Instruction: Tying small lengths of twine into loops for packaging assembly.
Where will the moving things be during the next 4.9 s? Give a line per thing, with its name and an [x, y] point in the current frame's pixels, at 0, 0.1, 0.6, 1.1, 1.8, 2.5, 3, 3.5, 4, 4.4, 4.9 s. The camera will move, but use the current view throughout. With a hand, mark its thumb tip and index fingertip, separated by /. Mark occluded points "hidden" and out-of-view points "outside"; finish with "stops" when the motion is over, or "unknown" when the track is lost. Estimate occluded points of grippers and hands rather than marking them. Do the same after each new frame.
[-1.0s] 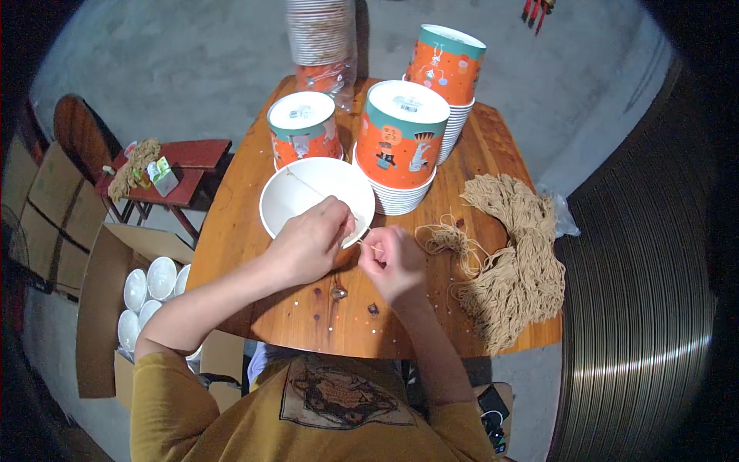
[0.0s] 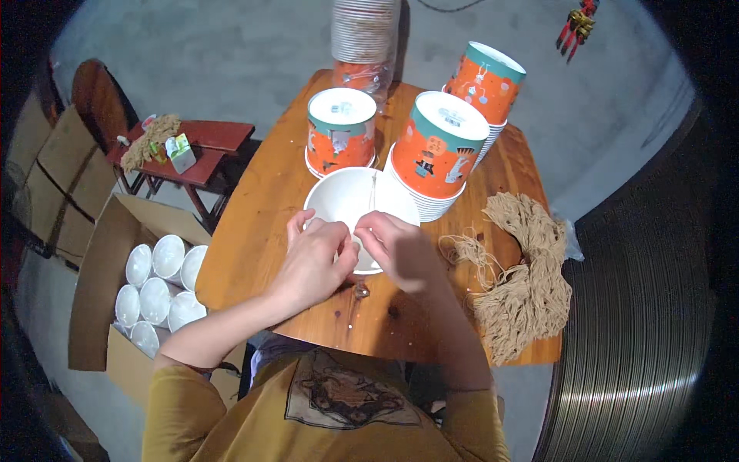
orange paper bucket with teal band: [361, 215] [364, 216] [358, 219] [343, 216] [349, 115] stops
orange paper bucket with teal band: [439, 146] [439, 146] [439, 146] [439, 146] [439, 146] [434, 143] [473, 90] [482, 155] [358, 222] stops
short length of tan twine: [372, 202] [376, 202] [371, 202] [368, 223] [341, 186] [341, 186] hidden hidden hidden hidden hidden
short length of tan twine: hidden hidden hidden hidden hidden hidden hidden hidden hidden [561, 208] [462, 224]
left hand: [352, 248]/[343, 248] [350, 251]/[343, 252] [344, 262]/[334, 258] [294, 222]/[312, 208] [252, 157]/[258, 141] [368, 216]/[375, 200] [401, 171]/[401, 149] [407, 143]/[412, 108] [354, 269]/[384, 243] [350, 278]/[376, 254] [391, 266]/[386, 239]
right hand: [364, 233]/[365, 229] [369, 226]/[372, 223] [370, 217]/[376, 217] [373, 245]/[376, 225] [367, 143]/[356, 149] [431, 134]/[441, 115] [482, 101]/[493, 76] [536, 218]/[532, 209] [513, 223]/[511, 227] [587, 172]/[587, 157] [472, 211]/[473, 203]

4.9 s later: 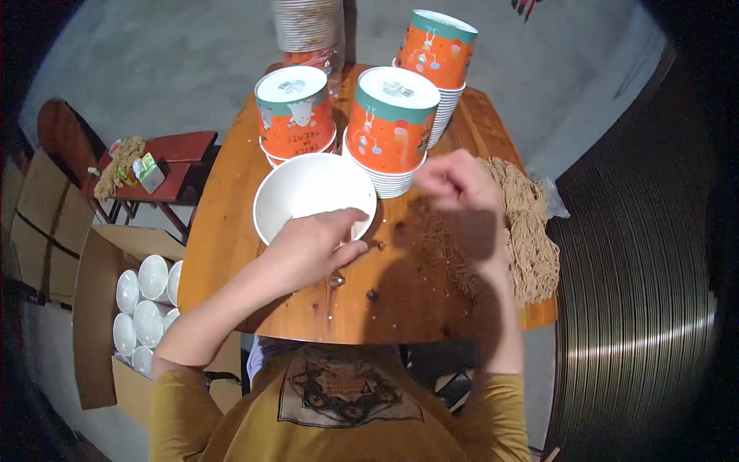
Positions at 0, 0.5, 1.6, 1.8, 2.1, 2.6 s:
orange paper bucket with teal band: [315, 208] [306, 201] [308, 200] [305, 199] stops
short length of tan twine: [425, 196] [365, 239] [356, 234] [349, 233] [348, 232] [346, 226]
left hand: [358, 250]/[350, 223] [301, 256]/[311, 236] [332, 222]/[333, 214] stops
right hand: [434, 181]/[433, 173] [368, 243]/[370, 244] [360, 235]/[355, 239] [354, 231]/[351, 235] [352, 228]/[348, 233] [349, 225]/[350, 229]

